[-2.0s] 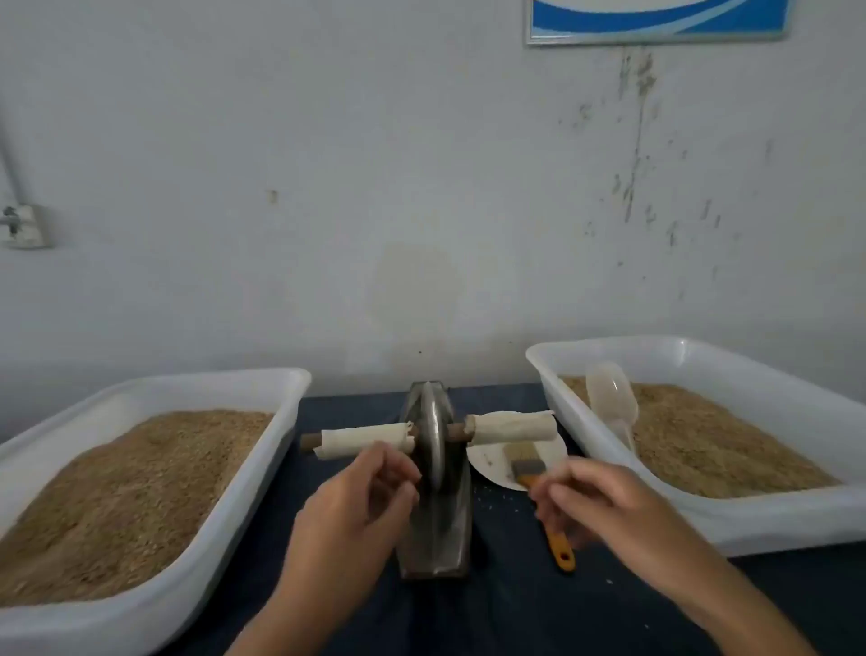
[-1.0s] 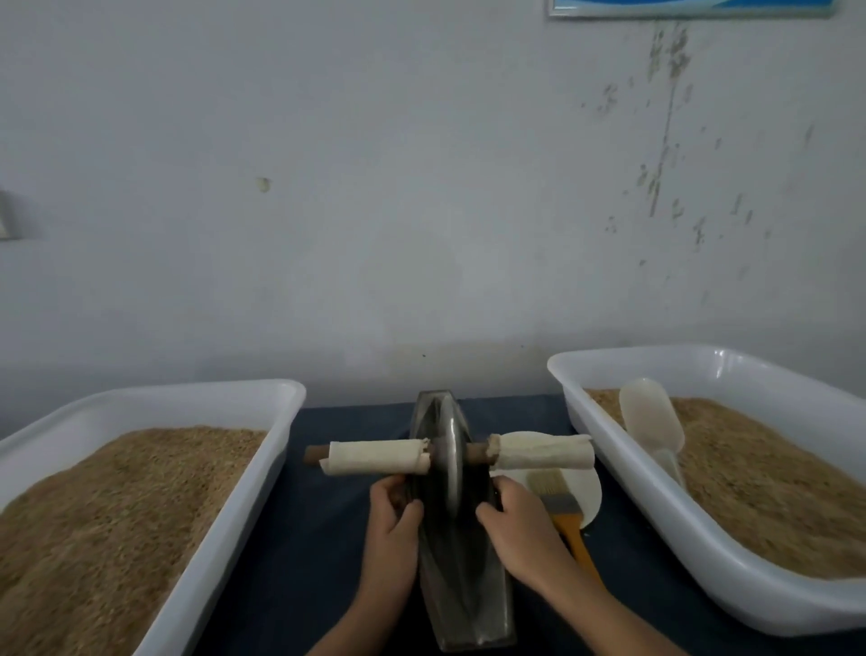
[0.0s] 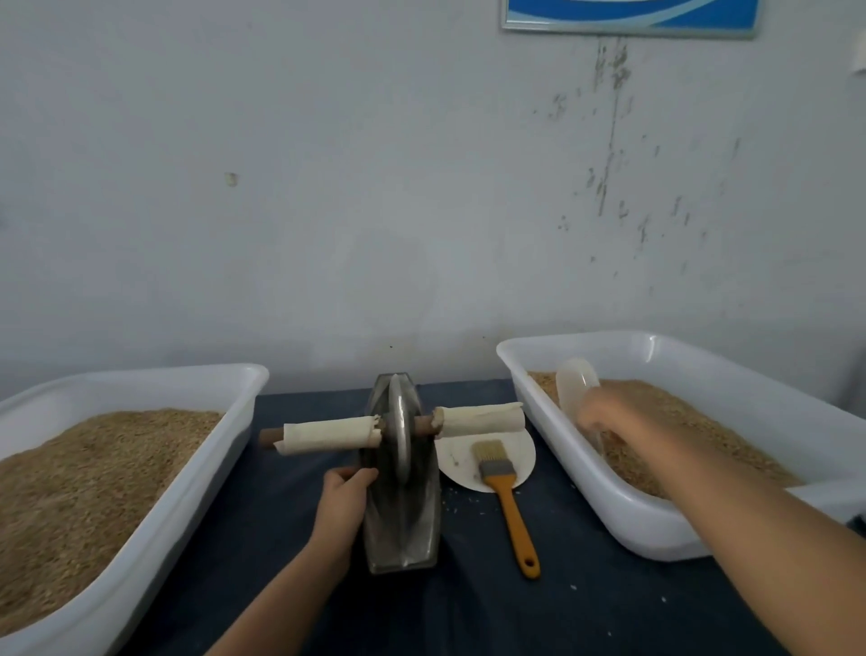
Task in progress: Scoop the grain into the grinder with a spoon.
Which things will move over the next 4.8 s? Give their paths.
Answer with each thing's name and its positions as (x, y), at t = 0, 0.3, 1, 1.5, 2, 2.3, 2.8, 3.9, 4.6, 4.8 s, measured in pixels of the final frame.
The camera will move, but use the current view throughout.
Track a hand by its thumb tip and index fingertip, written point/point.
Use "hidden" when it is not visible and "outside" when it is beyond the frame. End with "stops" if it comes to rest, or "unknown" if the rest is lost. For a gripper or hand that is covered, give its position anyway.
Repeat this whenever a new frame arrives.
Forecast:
translucent plastic scoop: (579, 392) (578, 392) (580, 411) (544, 377) (566, 382) (560, 366) (466, 429) (424, 437) (407, 429) (427, 374)
metal grinding wheel with wrapped wooden handles: (399, 427) (399, 427) (399, 427) (399, 427) (399, 427) (403, 424) (401, 414) (400, 400) (394, 396) (397, 403)
left hand: (374, 468)/(366, 470) (373, 470)/(368, 470) (369, 451)/(364, 471) (371, 448)/(363, 468) (314, 473)/(326, 423) (339, 467)/(336, 439) (352, 417)/(350, 402) (348, 407)/(358, 395) (349, 411)/(356, 406) (346, 412)/(353, 410)
right hand: (591, 424)/(606, 417) (584, 432)/(613, 420) (585, 395)/(593, 394) (566, 394)/(565, 389) (603, 391)/(605, 394) (599, 381)/(606, 383) (511, 441)/(527, 451) (485, 424)/(459, 421) (462, 429)/(447, 417) (473, 390)/(474, 393)

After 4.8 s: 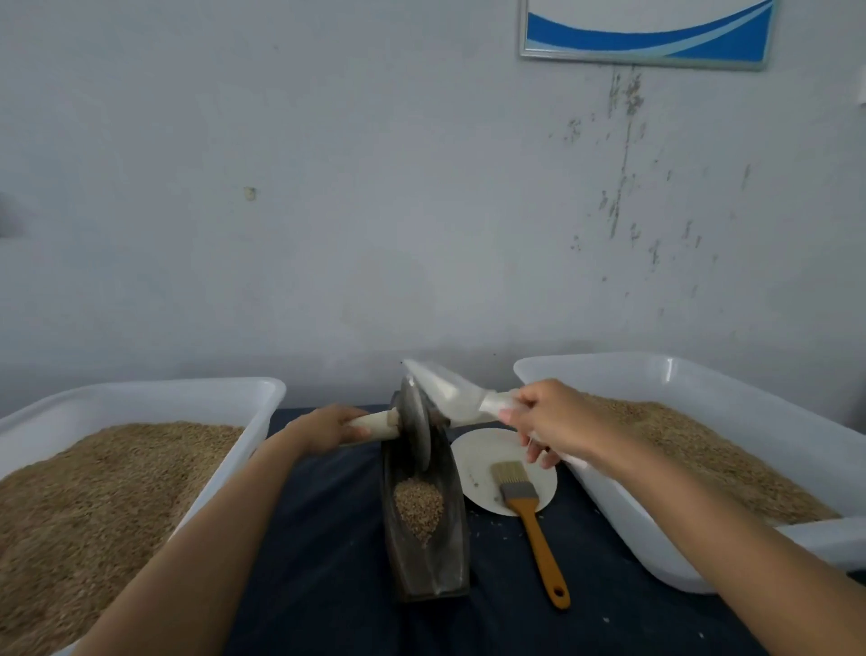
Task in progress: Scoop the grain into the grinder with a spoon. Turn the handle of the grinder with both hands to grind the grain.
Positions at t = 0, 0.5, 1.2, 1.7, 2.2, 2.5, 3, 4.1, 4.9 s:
translucent plastic scoop: (455, 394) (565, 398) (575, 411) stops
metal grinding wheel with wrapped wooden handles: (415, 421) (415, 424) (417, 426) (418, 428) (409, 453) (418, 451) (417, 455) (418, 444) (418, 442)
left hand: (365, 430)/(371, 427) (370, 429)/(371, 420) (371, 433)/(366, 421) (370, 431)/(363, 422) (356, 460)/(352, 452) (366, 457)/(360, 451) (368, 468)/(367, 451) (376, 454)/(372, 438) (376, 445)/(368, 433)
right hand: (501, 411)/(501, 414) (589, 407)/(587, 420) (479, 428)/(456, 404) (462, 424)/(452, 410) (465, 448)/(458, 443) (475, 453)/(466, 449) (469, 457)/(466, 450) (460, 442)/(452, 434) (457, 437)/(452, 435)

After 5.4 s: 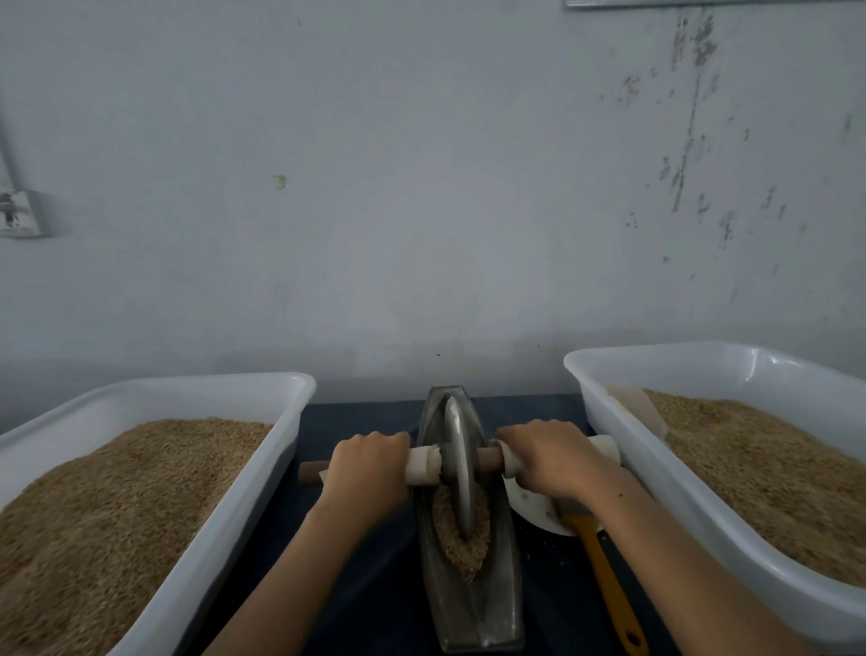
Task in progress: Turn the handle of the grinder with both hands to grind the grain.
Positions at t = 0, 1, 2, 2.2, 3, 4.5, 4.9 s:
metal grinding wheel with wrapped wooden handles: (460, 461) (461, 441) (459, 448) (461, 465) (460, 458) (462, 463) (460, 446)
left hand: (412, 463)/(407, 446) (406, 440)/(404, 428) (405, 456)/(405, 438) (401, 494)/(401, 462) (400, 483)/(401, 454) (401, 490)/(408, 460) (413, 454)/(411, 433)
right hand: (518, 464)/(502, 455) (511, 441)/(501, 435) (507, 471)/(504, 451) (522, 494)/(509, 472) (521, 472)/(508, 460) (531, 478)/(509, 461) (518, 445)/(493, 425)

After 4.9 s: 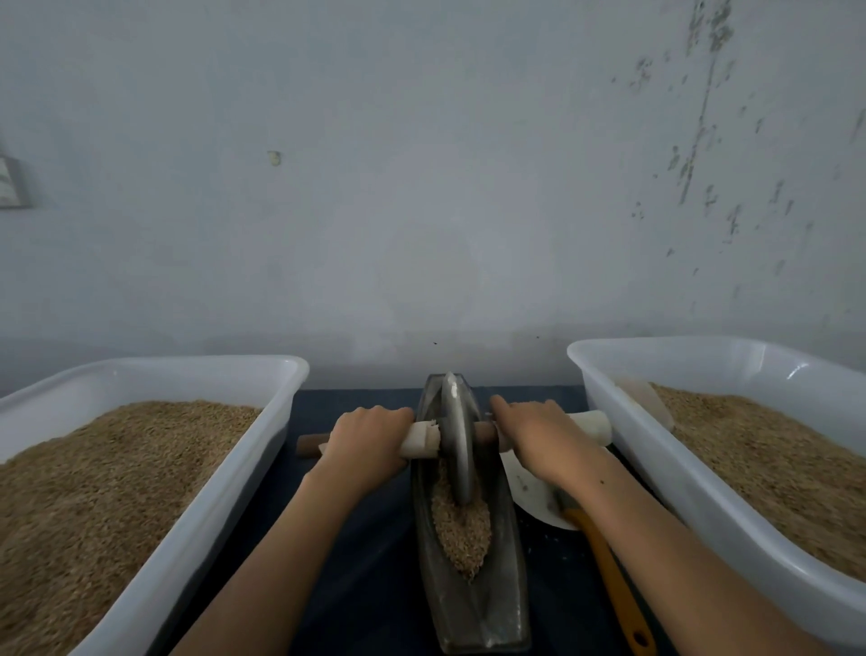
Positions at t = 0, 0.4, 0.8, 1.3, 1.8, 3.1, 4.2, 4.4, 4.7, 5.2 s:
left hand: (410, 442)/(408, 421) (404, 466)/(411, 439) (412, 438)/(411, 418) (387, 466)/(395, 442) (388, 463)/(396, 436) (412, 433)/(409, 413) (400, 469)/(402, 440) (408, 431)/(405, 418) (403, 449)/(407, 427) (408, 428)/(405, 415)
right hand: (520, 436)/(494, 415) (525, 459)/(502, 438) (507, 428)/(482, 405) (544, 460)/(519, 436) (530, 458)/(505, 437) (510, 436)/(503, 431) (521, 476)/(504, 449) (514, 434)/(496, 427) (522, 472)/(502, 444) (509, 431)/(494, 427)

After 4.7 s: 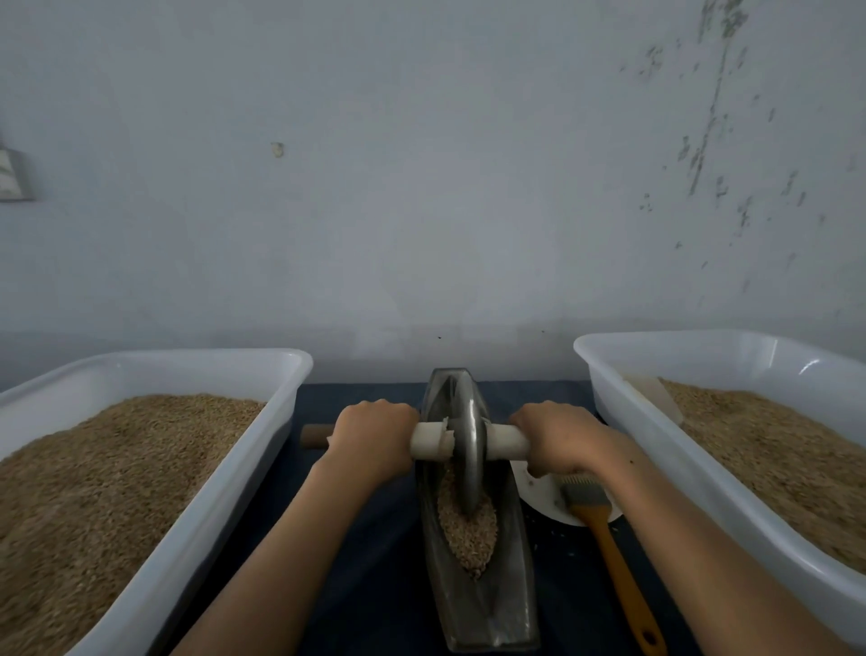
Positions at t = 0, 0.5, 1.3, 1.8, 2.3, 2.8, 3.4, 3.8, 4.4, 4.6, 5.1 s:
metal grinding wheel with wrapped wooden handles: (470, 441) (464, 427) (468, 435) (460, 426) (464, 445) (467, 452) (465, 439) (467, 433) (467, 439) (463, 427) (467, 435)
left hand: (408, 443)/(412, 421) (413, 423)/(410, 409) (410, 443)/(407, 421) (408, 429)/(407, 412) (406, 459)/(402, 432) (404, 477)/(404, 444) (406, 454)/(407, 428) (410, 439)/(409, 418) (407, 453)/(405, 427) (406, 429)/(405, 413) (407, 449)/(404, 424)
right hand: (528, 467)/(508, 439) (515, 426)/(500, 421) (520, 445)/(506, 433) (515, 430)/(504, 419) (528, 466)/(512, 443) (535, 479)/(513, 452) (526, 458)/(508, 435) (522, 444)/(506, 429) (524, 454)/(514, 436) (515, 425)/(505, 416) (522, 448)/(510, 431)

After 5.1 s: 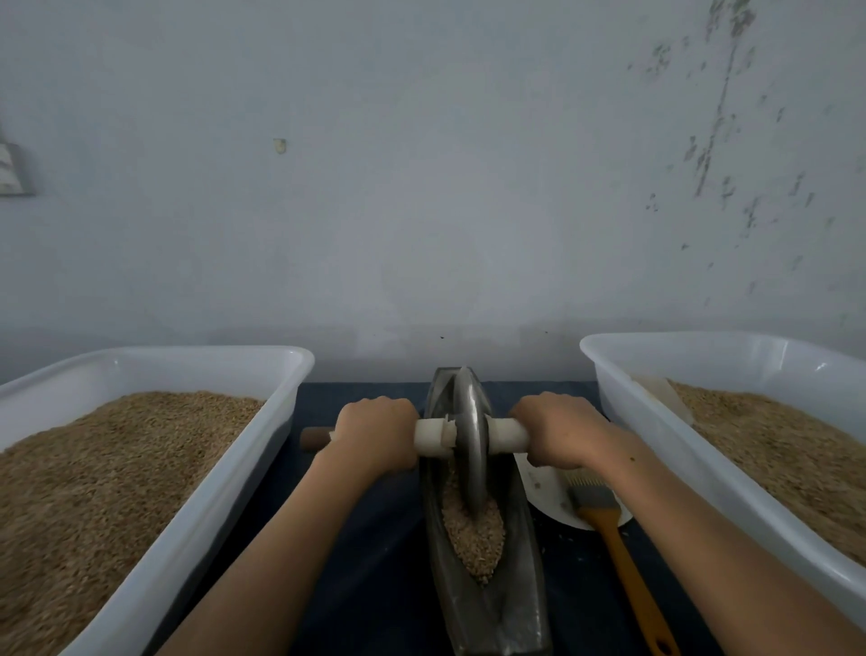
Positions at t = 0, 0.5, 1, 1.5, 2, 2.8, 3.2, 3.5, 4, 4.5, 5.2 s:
left hand: (410, 449)/(407, 423) (409, 474)/(406, 439) (408, 442)/(406, 420) (410, 439)/(406, 418) (406, 469)/(404, 437) (411, 438)/(410, 414) (408, 460)/(407, 431) (411, 455)/(410, 426) (407, 470)/(405, 441) (409, 431)/(408, 414) (409, 450)/(408, 423)
right hand: (528, 449)/(515, 431) (538, 478)/(521, 449) (524, 436)/(509, 421) (526, 433)/(509, 421) (534, 464)/(518, 442) (526, 442)/(511, 424) (531, 460)/(514, 436) (527, 454)/(512, 432) (532, 469)/(515, 443) (519, 424)/(505, 415) (527, 457)/(512, 435)

